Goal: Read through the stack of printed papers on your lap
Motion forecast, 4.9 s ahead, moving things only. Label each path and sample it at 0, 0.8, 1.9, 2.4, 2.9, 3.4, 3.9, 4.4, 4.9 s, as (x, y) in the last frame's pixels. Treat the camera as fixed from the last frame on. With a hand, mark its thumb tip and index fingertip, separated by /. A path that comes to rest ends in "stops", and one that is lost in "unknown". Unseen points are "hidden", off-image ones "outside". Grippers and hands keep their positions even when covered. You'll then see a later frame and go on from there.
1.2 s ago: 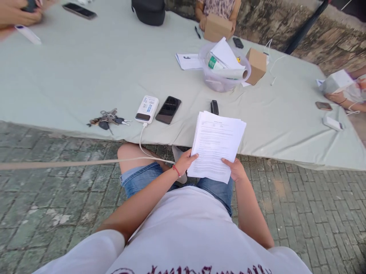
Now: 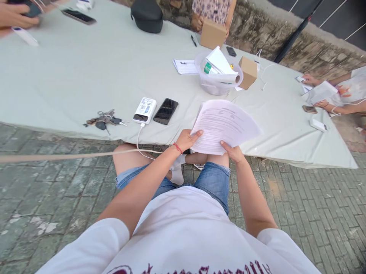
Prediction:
stack of printed papers: (222, 126) (211, 155) (212, 162) (212, 164) (211, 164) (212, 163) (218, 150) (217, 151) (214, 155)
right hand: (221, 142)/(222, 134) (228, 160)/(225, 160) (208, 133)/(203, 130) (206, 131)/(204, 134) (208, 132)/(205, 134) (211, 133)/(210, 136) (212, 123)/(210, 123) (219, 112)/(220, 112) (208, 118)/(210, 121)

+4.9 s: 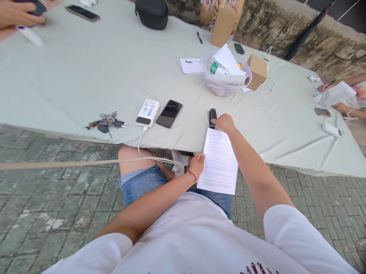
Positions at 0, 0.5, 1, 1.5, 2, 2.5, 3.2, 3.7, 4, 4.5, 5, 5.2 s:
stack of printed papers: (219, 161) (217, 164) (218, 163) (218, 164) (217, 161) (219, 161) (217, 163) (217, 163) (213, 166) (216, 171) (221, 172) (216, 169)
black stapler: (213, 118) (210, 123) (210, 122) (210, 122) (210, 122) (210, 122) (207, 124) (208, 122) (211, 127) stops
left hand: (205, 153)/(205, 160) (203, 157)/(203, 163) (203, 157)/(203, 163) (200, 158)/(202, 163) (200, 156)/(202, 162) (202, 156)/(203, 162) (201, 158)/(203, 163) (200, 158)/(201, 164) (198, 161)/(199, 167) (202, 164)/(196, 168) (200, 168)/(201, 170) (200, 170)/(201, 167)
right hand: (213, 121)/(216, 124) (209, 128)/(214, 132) (211, 126)/(213, 130) (205, 139)/(206, 132) (213, 141)/(212, 137) (217, 119)/(218, 112) (204, 117)/(204, 113) (208, 115)/(209, 112) (240, 133)/(241, 127) (230, 175)/(230, 173) (234, 174)/(233, 173) (231, 172)/(230, 170)

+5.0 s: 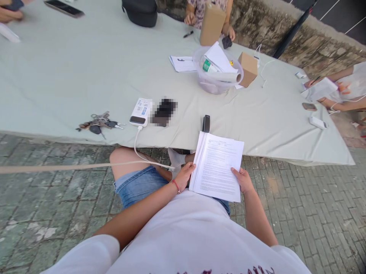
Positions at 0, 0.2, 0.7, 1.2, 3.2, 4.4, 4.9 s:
stack of printed papers: (217, 167) (213, 165) (214, 163) (214, 163) (211, 163) (234, 148) (223, 128)
left hand: (197, 164)/(198, 167) (197, 166)/(198, 164) (195, 164)/(197, 165) (196, 166)/(196, 164) (197, 165)/(200, 165) (221, 160)/(221, 150) (208, 134)/(205, 124)
right hand: (231, 168)/(229, 167) (227, 166)/(226, 164) (230, 169)/(228, 167) (226, 169)/(226, 165) (229, 161)/(229, 163) (243, 158)/(243, 150) (229, 136)/(229, 128)

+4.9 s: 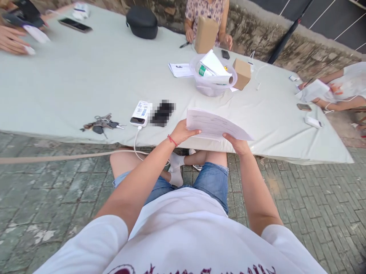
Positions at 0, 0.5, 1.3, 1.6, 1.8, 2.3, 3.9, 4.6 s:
stack of printed papers: (217, 126) (218, 130) (214, 156) (212, 157) (212, 157) (209, 161) (213, 158) (214, 160)
right hand: (223, 134)/(224, 126) (229, 134)/(227, 127) (230, 152)/(227, 150) (230, 153)/(225, 153) (230, 154)/(227, 156) (224, 155)/(224, 157) (229, 154)/(228, 154) (230, 153)/(229, 154)

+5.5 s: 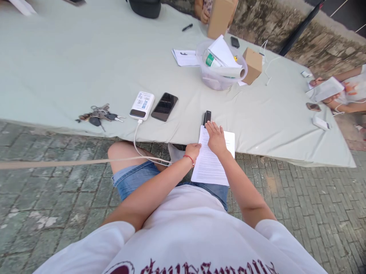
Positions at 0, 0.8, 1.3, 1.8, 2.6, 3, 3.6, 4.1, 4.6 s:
left hand: (203, 144)/(201, 148) (202, 144)/(200, 150) (203, 150)/(199, 154) (195, 151)/(193, 155) (195, 164)/(194, 163) (194, 163)/(195, 161) (197, 167)/(197, 164) (194, 167)/(192, 164) (195, 167)/(189, 170)
right hand: (213, 137)/(204, 124) (208, 137)/(203, 127) (238, 146)/(240, 142) (229, 166)/(229, 163) (232, 168)/(229, 165) (236, 167)/(234, 164) (232, 166)/(233, 165) stops

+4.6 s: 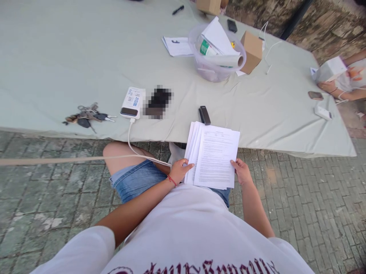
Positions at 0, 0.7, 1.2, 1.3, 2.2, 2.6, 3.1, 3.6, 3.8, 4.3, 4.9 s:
stack of printed papers: (213, 155) (212, 155) (212, 157) (214, 158) (237, 125) (226, 116) (220, 125) (226, 128) (223, 141) (219, 152) (220, 155)
left hand: (194, 164)/(188, 168) (191, 158)/(184, 152) (201, 160)/(200, 156) (204, 162)/(203, 156) (208, 137)/(207, 134) (206, 129)/(199, 106) (203, 131)/(201, 115) (208, 133)/(204, 130) (212, 142)/(211, 141) (202, 139)/(203, 143) (202, 136)/(201, 142)

